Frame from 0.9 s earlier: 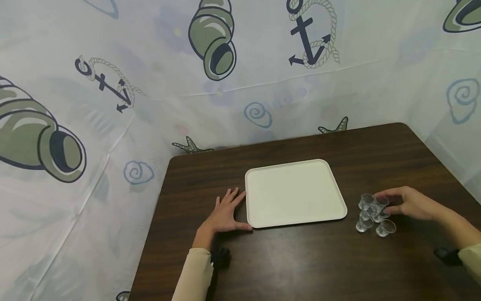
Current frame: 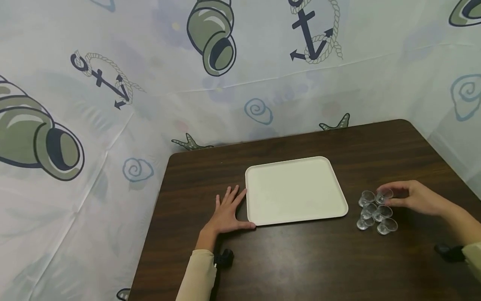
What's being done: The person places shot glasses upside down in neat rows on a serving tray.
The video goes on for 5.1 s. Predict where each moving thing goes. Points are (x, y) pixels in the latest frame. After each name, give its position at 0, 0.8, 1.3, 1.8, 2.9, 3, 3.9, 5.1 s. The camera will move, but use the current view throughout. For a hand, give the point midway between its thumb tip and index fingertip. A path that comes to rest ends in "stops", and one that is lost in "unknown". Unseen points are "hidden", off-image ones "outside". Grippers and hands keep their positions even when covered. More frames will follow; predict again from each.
clear shot glass: (384, 196) (359, 157) (310, 168) hidden hidden hidden (281, 178) (281, 178)
right hand: (373, 196) (348, 161) (303, 170) (284, 175) (275, 182) (275, 182) (328, 165) (360, 199)

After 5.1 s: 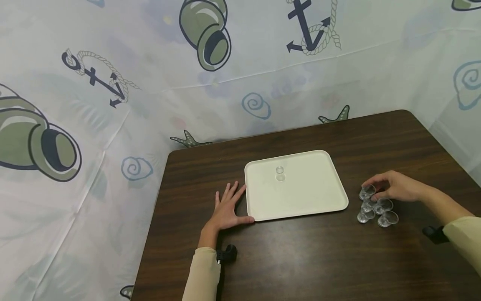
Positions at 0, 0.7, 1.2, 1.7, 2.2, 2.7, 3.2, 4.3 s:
clear shot glass: (367, 192) (367, 192) (372, 176) (362, 156) (338, 151) hidden hidden hidden
right hand: (360, 193) (358, 193) (364, 179) (355, 159) (331, 153) (311, 160) (303, 170) (300, 172)

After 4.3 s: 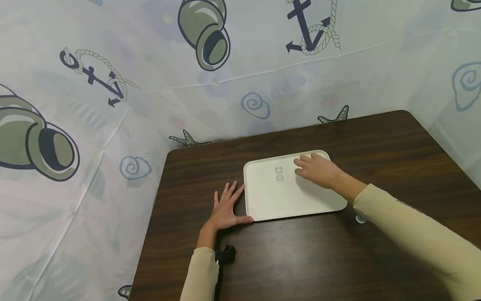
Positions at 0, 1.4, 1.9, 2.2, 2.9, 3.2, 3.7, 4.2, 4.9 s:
clear shot glass: (386, 220) (386, 220) (386, 220) (386, 220) (387, 220) (386, 220) (390, 221) (419, 200) (370, 148)
right hand: (299, 172) (345, 183) (381, 207) (385, 213) (379, 222) (378, 223) (383, 223) (409, 203) (365, 152)

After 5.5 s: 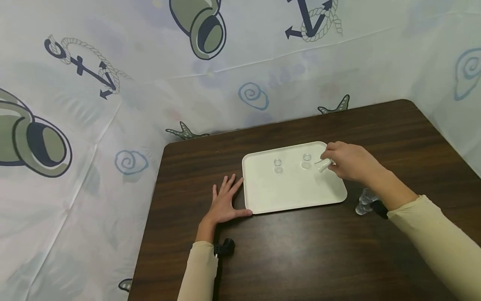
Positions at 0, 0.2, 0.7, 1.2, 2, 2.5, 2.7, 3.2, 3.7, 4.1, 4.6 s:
clear shot glass: (324, 165) (321, 168) (317, 173) (318, 173) (317, 174) (320, 171) stops
right hand: (320, 164) (318, 167) (315, 169) (315, 169) (312, 169) (314, 166) (322, 162) (358, 169) (380, 181) (379, 196) (372, 198)

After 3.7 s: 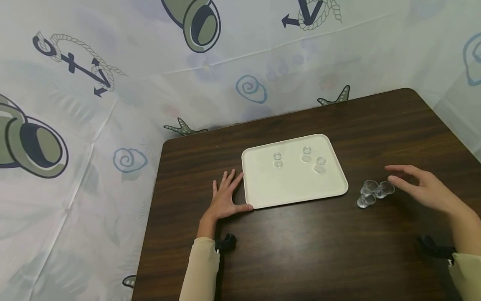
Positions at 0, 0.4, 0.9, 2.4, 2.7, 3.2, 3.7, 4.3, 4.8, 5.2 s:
clear shot glass: (385, 190) (385, 190) (384, 189) (374, 166) (351, 162) (312, 170) hidden hidden hidden (300, 168)
right hand: (381, 174) (381, 188) (373, 191) (365, 167) (341, 165) (307, 170) (299, 167) (295, 167) (296, 166) (299, 161)

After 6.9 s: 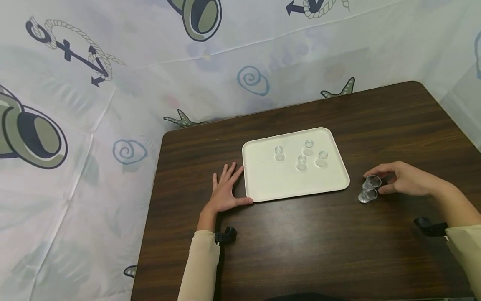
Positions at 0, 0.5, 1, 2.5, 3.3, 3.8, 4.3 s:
clear shot glass: (372, 183) (371, 183) (371, 181) (338, 144) (288, 167) hidden hidden
right hand: (363, 184) (361, 184) (361, 182) (330, 147) (289, 164) (285, 168) (283, 168)

